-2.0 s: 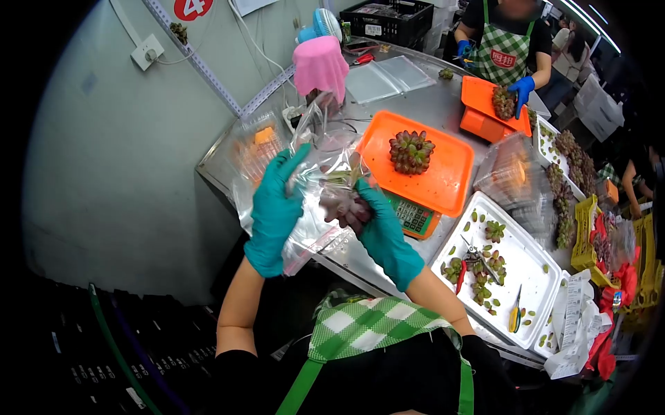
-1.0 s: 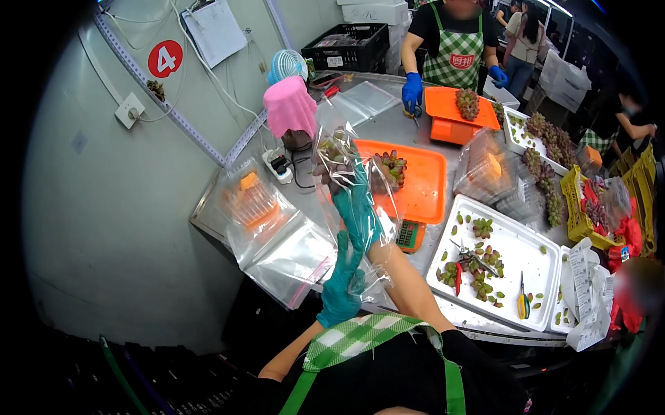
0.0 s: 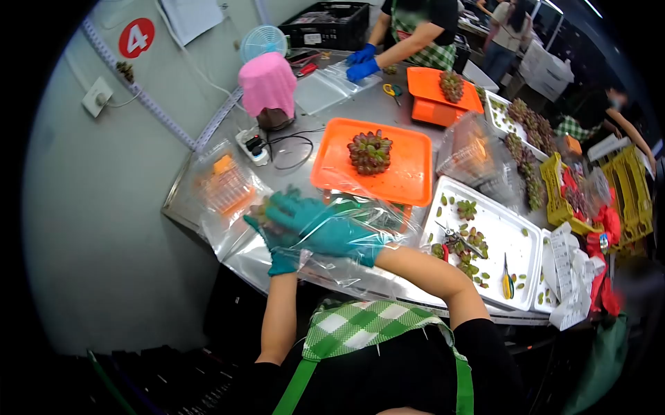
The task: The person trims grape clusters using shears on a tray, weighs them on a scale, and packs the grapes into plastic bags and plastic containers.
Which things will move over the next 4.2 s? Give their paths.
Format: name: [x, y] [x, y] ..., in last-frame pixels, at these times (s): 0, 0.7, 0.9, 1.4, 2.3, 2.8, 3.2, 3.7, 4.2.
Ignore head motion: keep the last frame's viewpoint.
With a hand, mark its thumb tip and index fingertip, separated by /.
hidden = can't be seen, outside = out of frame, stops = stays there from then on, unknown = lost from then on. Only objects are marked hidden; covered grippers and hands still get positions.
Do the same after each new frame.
small grape cluster: [267, 215] [225, 217] [231, 219] [240, 211] [242, 215] [243, 210] [239, 192] [257, 172] [273, 171]
large grape cluster: [370, 153] [365, 145] [366, 146] [381, 148] [376, 148] [395, 145] [452, 163] [434, 197] [429, 196]
clear plastic bag: [327, 230] [282, 226] [288, 224] [299, 220] [297, 221] [302, 216] [297, 191] [319, 179] [330, 172]
left hand: [255, 213]/[257, 196] [201, 223]/[223, 195] [208, 223]/[228, 197] [215, 215]/[239, 189] [216, 218]/[243, 192] [218, 212]/[245, 187] [212, 193]/[234, 173] [244, 168]/[254, 158] [245, 168]/[260, 159]
right hand: [291, 240]/[273, 216] [345, 164]/[367, 128] [353, 160]/[370, 130] [392, 139]/[393, 132] [377, 145]/[382, 133] [406, 144]/[395, 135] [461, 137]/[456, 148] [447, 191]/[429, 181] [450, 202]/[431, 192]

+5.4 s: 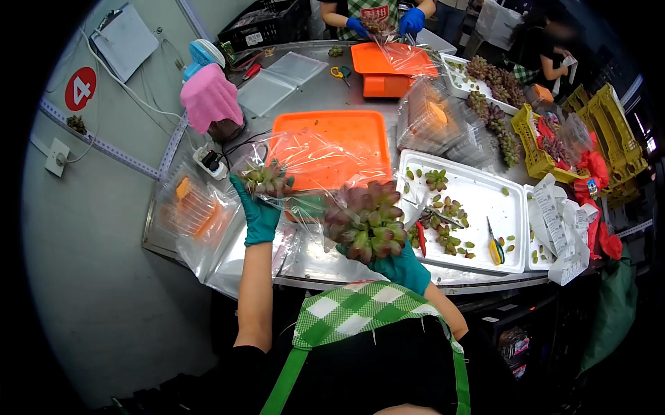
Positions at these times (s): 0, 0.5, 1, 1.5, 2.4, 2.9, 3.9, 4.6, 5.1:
small grape cluster: [266, 179] [274, 184] [295, 198] [241, 211] [247, 255] [240, 261] [245, 257] [244, 257] [247, 251]
large grape cluster: [365, 220] [369, 228] [360, 231] [329, 252] [283, 258] [279, 265] [268, 250] [263, 246] [266, 236]
clear plastic bag: [303, 182] [313, 191] [320, 203] [288, 226] [272, 256] [269, 267] [274, 261] [267, 258] [283, 246]
left hand: [230, 177]/[259, 167] [241, 175]/[273, 167] [266, 176]/[294, 174] [213, 199]/[241, 192] [226, 252]/[240, 240] [249, 276]/[228, 267] [297, 283]/[292, 273] [300, 283]/[297, 273] [247, 260]/[252, 262]
right hand: [381, 225]/[360, 220] [377, 231]/[377, 186] [372, 223]/[353, 221] [335, 247]/[322, 213] [296, 256]/[282, 245] [292, 264]/[278, 249] [281, 245]/[272, 245] [277, 236]/[260, 242] [279, 250]/[262, 237]

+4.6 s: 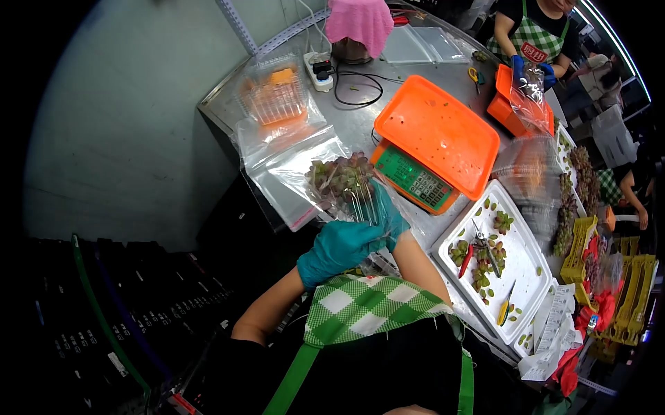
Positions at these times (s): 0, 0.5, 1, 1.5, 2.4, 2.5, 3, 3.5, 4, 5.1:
small grape cluster: [323, 177] [321, 173] [322, 166] [328, 164] [335, 172] [335, 173] [326, 130] [323, 143] [329, 182] [362, 137]
large grape cluster: [350, 179] [350, 171] [346, 165] [352, 167] [357, 176] [358, 177] [362, 153] [382, 150] [370, 160] [397, 124]
clear plastic bag: [351, 194] [356, 189] [358, 186] [366, 184] [369, 197] [368, 194] [373, 167] [384, 174] [389, 189] [440, 160]
left hand: [372, 238]/[377, 227] [310, 180]/[312, 185] [312, 176]/[312, 179] [308, 178]/[309, 172] [321, 174]/[324, 167] [314, 173]/[317, 166] [281, 146]/[289, 126] [300, 143]/[323, 119] [366, 189]/[349, 159] [395, 153]/[383, 125]
right hand: [370, 180]/[350, 174] [353, 192]/[346, 170] [348, 181]/[339, 163] [354, 181]/[345, 163] unknown

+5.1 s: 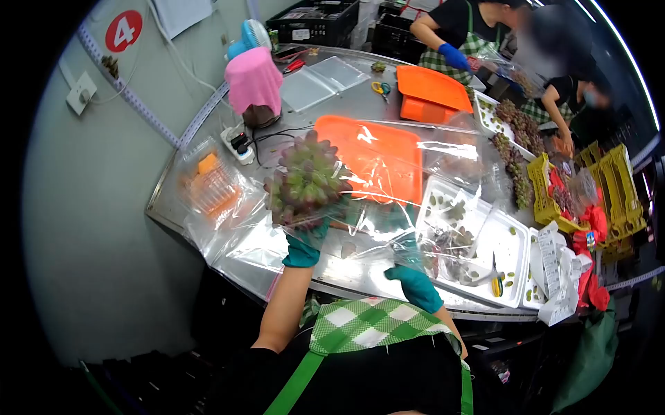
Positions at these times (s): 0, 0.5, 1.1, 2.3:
small grape cluster: [289, 199] [376, 247] [405, 242] hidden
large grape cluster: [314, 174] [402, 220] [423, 223] [409, 214]
clear plastic bag: [364, 189] [422, 216] [442, 215] [409, 212]
left hand: [322, 201]/[303, 180] [396, 259]/[391, 226] [383, 224]/[404, 218] [380, 198]/[399, 187]
right hand: [388, 254]/[391, 236] [504, 184]/[485, 176] [522, 153]/[495, 154] [430, 221]/[425, 172]

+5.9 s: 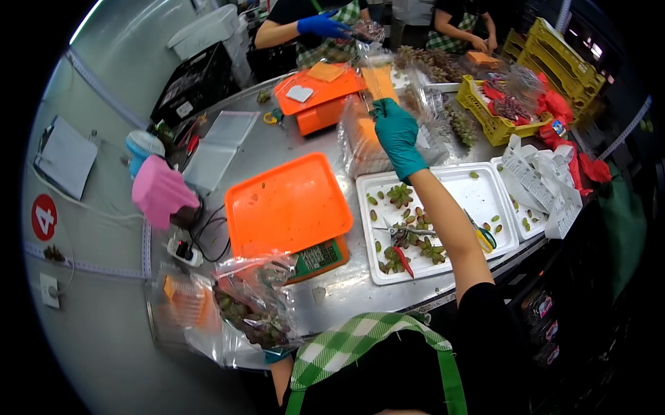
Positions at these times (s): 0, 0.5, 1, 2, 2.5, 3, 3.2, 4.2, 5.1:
large grape cluster: hidden hidden [248, 235] [282, 200] [288, 202] [289, 199] [282, 201] [280, 207] [435, 212]
clear plastic bag: hidden hidden [249, 231] [282, 199] [288, 201] [290, 200] [283, 200] [280, 206] [436, 211]
clear clamshell container with orange pad and pink label: [380, 85] [280, 215] [280, 213] [280, 208] [289, 206] [289, 202] [288, 202] [279, 205] [436, 208]
right hand: [376, 111]/[376, 111] [316, 226]/[308, 223] [285, 214]/[274, 181] [285, 221]/[297, 217] [311, 216]/[316, 200] [312, 134]/[307, 134] [314, 132]/[299, 126] [315, 219]/[313, 231] [468, 240]/[463, 240]

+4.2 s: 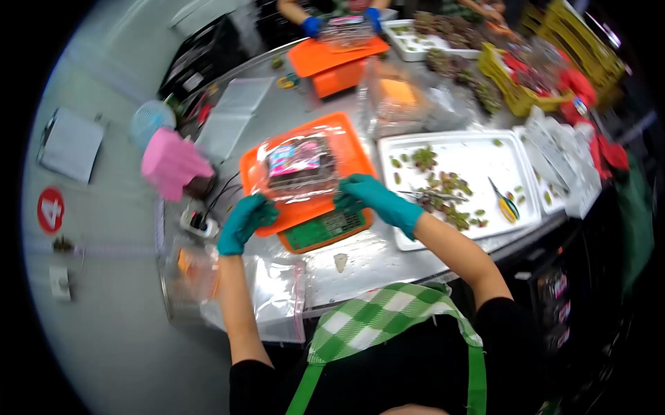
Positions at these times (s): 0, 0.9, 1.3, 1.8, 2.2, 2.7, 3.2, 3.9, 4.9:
large grape cluster: [301, 168] [466, 175] [531, 177] [525, 179] [525, 179] [525, 179] [525, 179] [525, 179] [401, 207]
clear plastic bag: [301, 167] [466, 174] [531, 176] [525, 178] [525, 178] [525, 178] [525, 178] [525, 178] [401, 207]
clear clamshell container with orange pad and pink label: [300, 166] [467, 171] [532, 175] [525, 178] [525, 178] [525, 178] [525, 178] [525, 178] [400, 205]
left hand: [257, 199]/[265, 200] [434, 193]/[433, 198] [504, 178]/[503, 181] [498, 178]/[497, 186] [502, 199]/[498, 198] [456, 233]/[460, 234] [493, 200]/[493, 202] [506, 209]/[503, 214] [382, 288]/[345, 244]
right hand: [340, 179]/[338, 192] [496, 206]/[491, 207] [546, 211]/[545, 212] [540, 209]/[538, 209] [541, 216]/[540, 214] [492, 210]/[492, 201] [552, 154]/[559, 149] [543, 175]/[537, 168] [432, 205]/[415, 187]

